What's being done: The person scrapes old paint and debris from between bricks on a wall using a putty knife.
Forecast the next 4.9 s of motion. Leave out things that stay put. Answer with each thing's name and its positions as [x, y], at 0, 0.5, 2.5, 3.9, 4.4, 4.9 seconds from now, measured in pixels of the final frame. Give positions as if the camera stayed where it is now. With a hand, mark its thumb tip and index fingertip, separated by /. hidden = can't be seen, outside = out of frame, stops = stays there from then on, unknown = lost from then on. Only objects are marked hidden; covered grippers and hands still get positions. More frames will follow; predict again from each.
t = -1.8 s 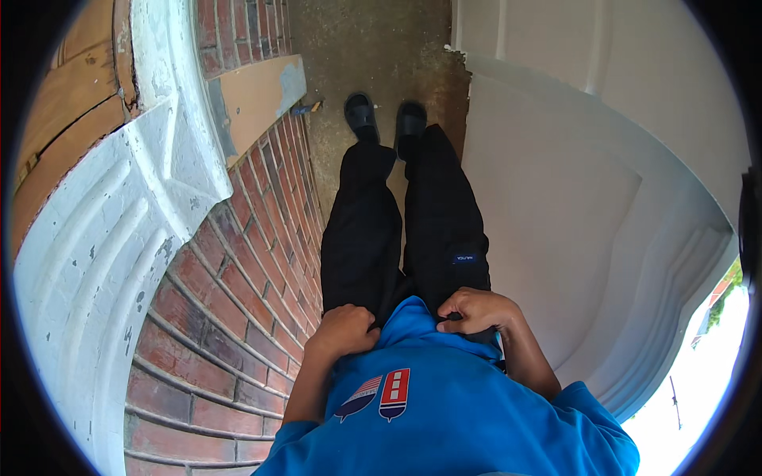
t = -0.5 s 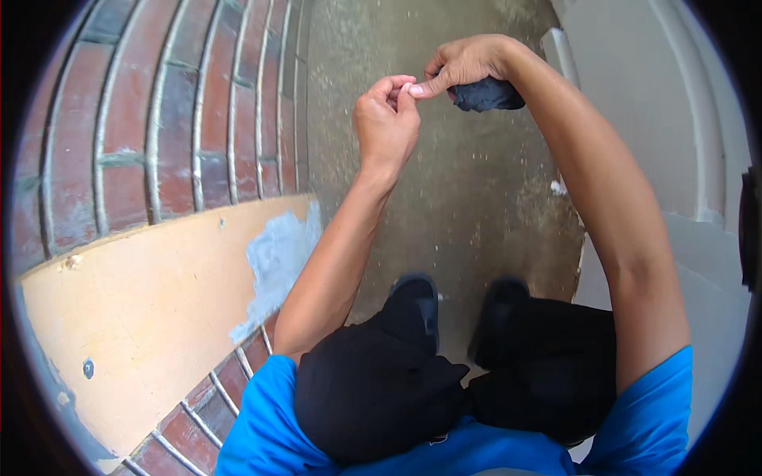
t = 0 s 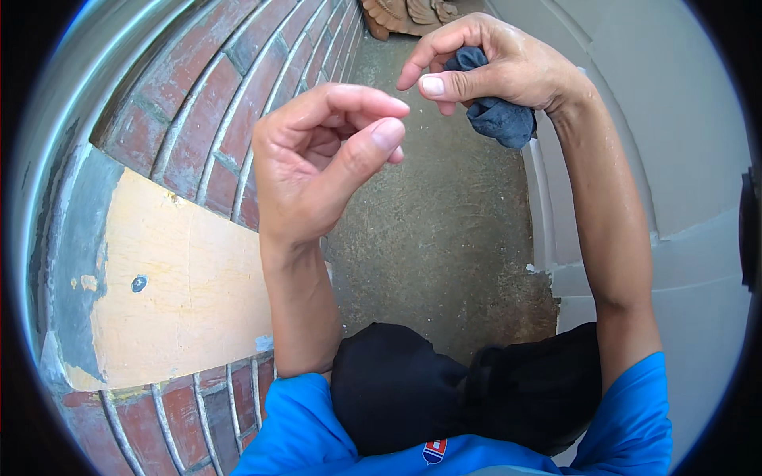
dark crumpled rag: [495, 112] [732, 232] [477, 140] hidden hidden hidden
putty knife with blue and black handle: [324, 350] [324, 350] [324, 350] [324, 350] [322, 364] [375, 276]

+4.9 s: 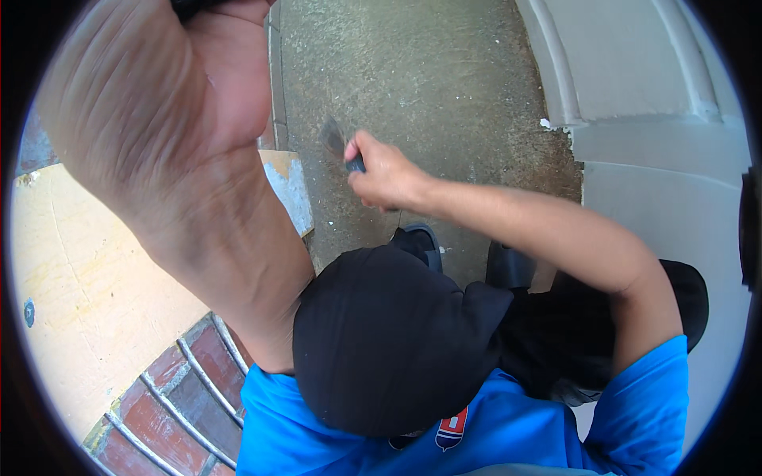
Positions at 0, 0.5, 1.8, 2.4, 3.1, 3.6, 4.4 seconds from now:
dark crumpled rag: hidden outside [138, 106] [139, 102] [137, 106] [139, 107] [144, 109]
putty knife with blue and black handle: [345, 152] [334, 63] [322, 133] [325, 118] [326, 112] [320, 134] [299, 115]
right hand: [356, 176]/[355, 160] [372, 58]/[372, 47] [334, 140]/[328, 136] [341, 126]/[336, 133] [341, 135]/[334, 124] [337, 161]/[328, 142] [309, 148]/[304, 123]

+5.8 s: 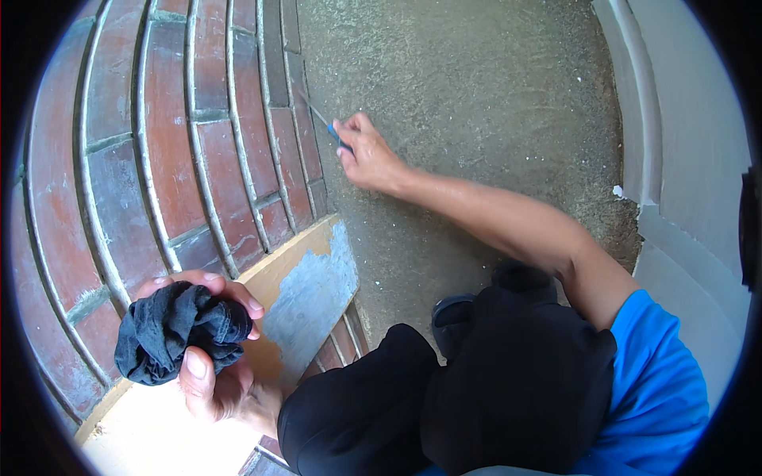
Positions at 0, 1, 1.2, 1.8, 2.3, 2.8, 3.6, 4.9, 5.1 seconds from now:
dark crumpled rag: [179, 330] [184, 316] [187, 314] [189, 316] [191, 307] [193, 297] [200, 282] [192, 282] [191, 283]
putty knife with blue and black handle: [329, 127] [325, 122] [320, 85] [310, 137] [307, 121] [301, 77] [290, 20] [320, 158] [324, 188]
left hand: [193, 364]/[158, 268] [200, 340]/[168, 256] [201, 340]/[172, 256] [208, 342]/[181, 260] [208, 330]/[181, 251] [208, 319]/[184, 244] [218, 301]/[200, 230] [208, 295]/[198, 236] [204, 301]/[194, 239]
right hand: [341, 151]/[334, 126] [339, 143]/[330, 116] [332, 110]/[327, 85] [331, 169]/[323, 132] [321, 142]/[314, 110] [313, 104]/[305, 75] [303, 47]/[301, 21] [343, 199]/[330, 162] [347, 214]/[331, 179]

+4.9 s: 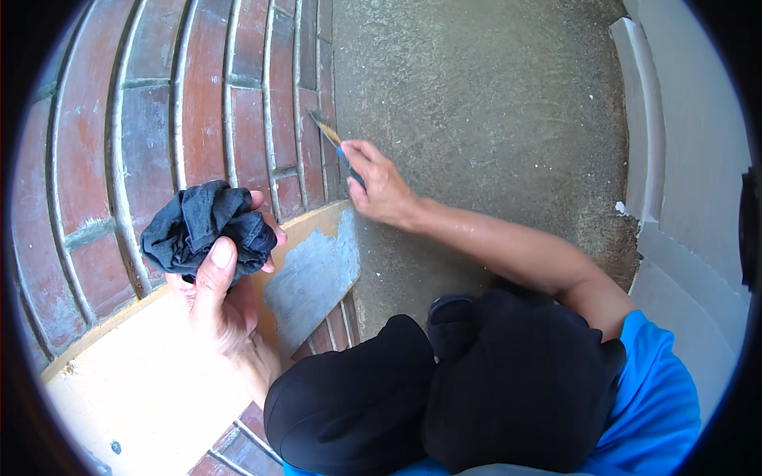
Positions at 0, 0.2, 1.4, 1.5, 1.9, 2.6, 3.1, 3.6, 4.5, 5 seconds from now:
putty knife with blue and black handle: [337, 145] [338, 174] [350, 232] [353, 234] [373, 214] [373, 212] [372, 191] [372, 213] [373, 167] [363, 191]
left hand: [222, 240]/[218, 188] [217, 244]/[214, 190] [212, 242]/[209, 185] [211, 243]/[207, 184] [210, 245]/[207, 186] stops
right hand: [355, 187]/[347, 150] [357, 202]/[346, 166] [376, 255]/[359, 221] [382, 264]/[361, 234] [395, 240]/[377, 214] [394, 230]/[377, 209] [391, 209]/[376, 189] [395, 225]/[377, 206] [406, 172]/[375, 169] [404, 179]/[377, 179]

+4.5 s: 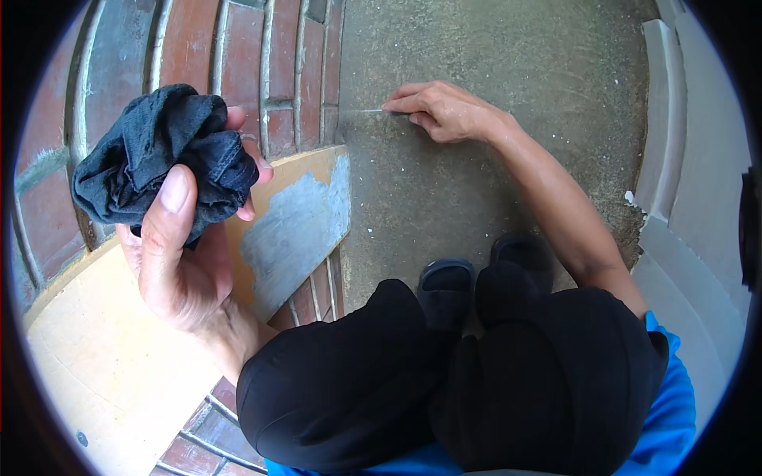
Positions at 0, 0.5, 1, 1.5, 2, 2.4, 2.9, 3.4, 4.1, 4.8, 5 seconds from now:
putty knife with blue and black handle: [379, 111] [364, 136] [367, 127] [372, 113] [363, 118] [370, 129] [359, 132] [384, 78] [360, 102] [328, 139] [327, 89]
right hand: [414, 120]/[381, 113] [412, 127]/[380, 125] [405, 117]/[376, 120] [413, 107]/[384, 106] [408, 106]/[377, 105] [415, 122]/[385, 118] [403, 129]/[369, 124] [412, 84]/[385, 72] [377, 126]/[362, 94] [340, 178]/[330, 142] [342, 131]/[332, 96]

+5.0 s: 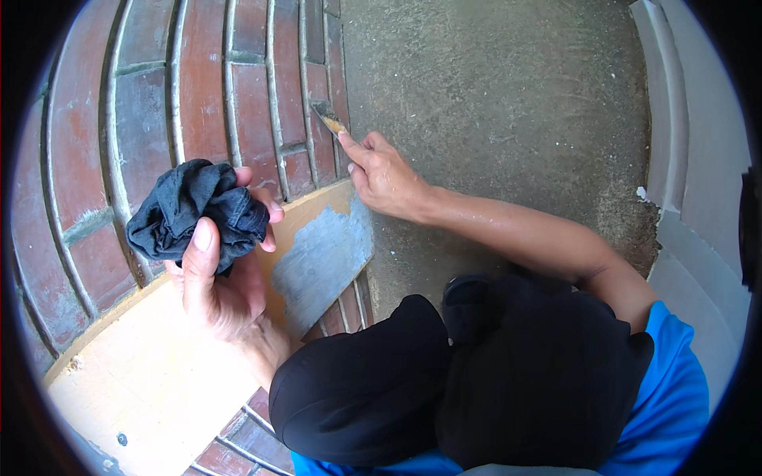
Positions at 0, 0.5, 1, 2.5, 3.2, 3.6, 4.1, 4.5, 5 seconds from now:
dark crumpled rag: [196, 213] [195, 216] [196, 213] [203, 203] [196, 211] [194, 212] [194, 210] [178, 240] [177, 239]
putty knife with blue and black handle: [337, 127] [333, 145] [343, 149] [347, 130] [322, 122] [325, 145] [315, 133] [286, 142] [280, 103]
left hand: [197, 229]/[205, 167] [195, 231]/[200, 170] [195, 229]/[201, 166] [204, 214]/[209, 161] [196, 226]/[204, 166] [196, 223]/[203, 167] [196, 222]/[205, 162] [171, 271]/[190, 186] [169, 261]/[187, 184]
right hand: [356, 165]/[344, 134] [355, 182]/[341, 151] [365, 180]/[346, 149] [367, 169]/[352, 136] [349, 157]/[328, 125] [357, 177]/[328, 145] [346, 175]/[323, 138] [324, 191]/[302, 150] [316, 150]/[292, 112]

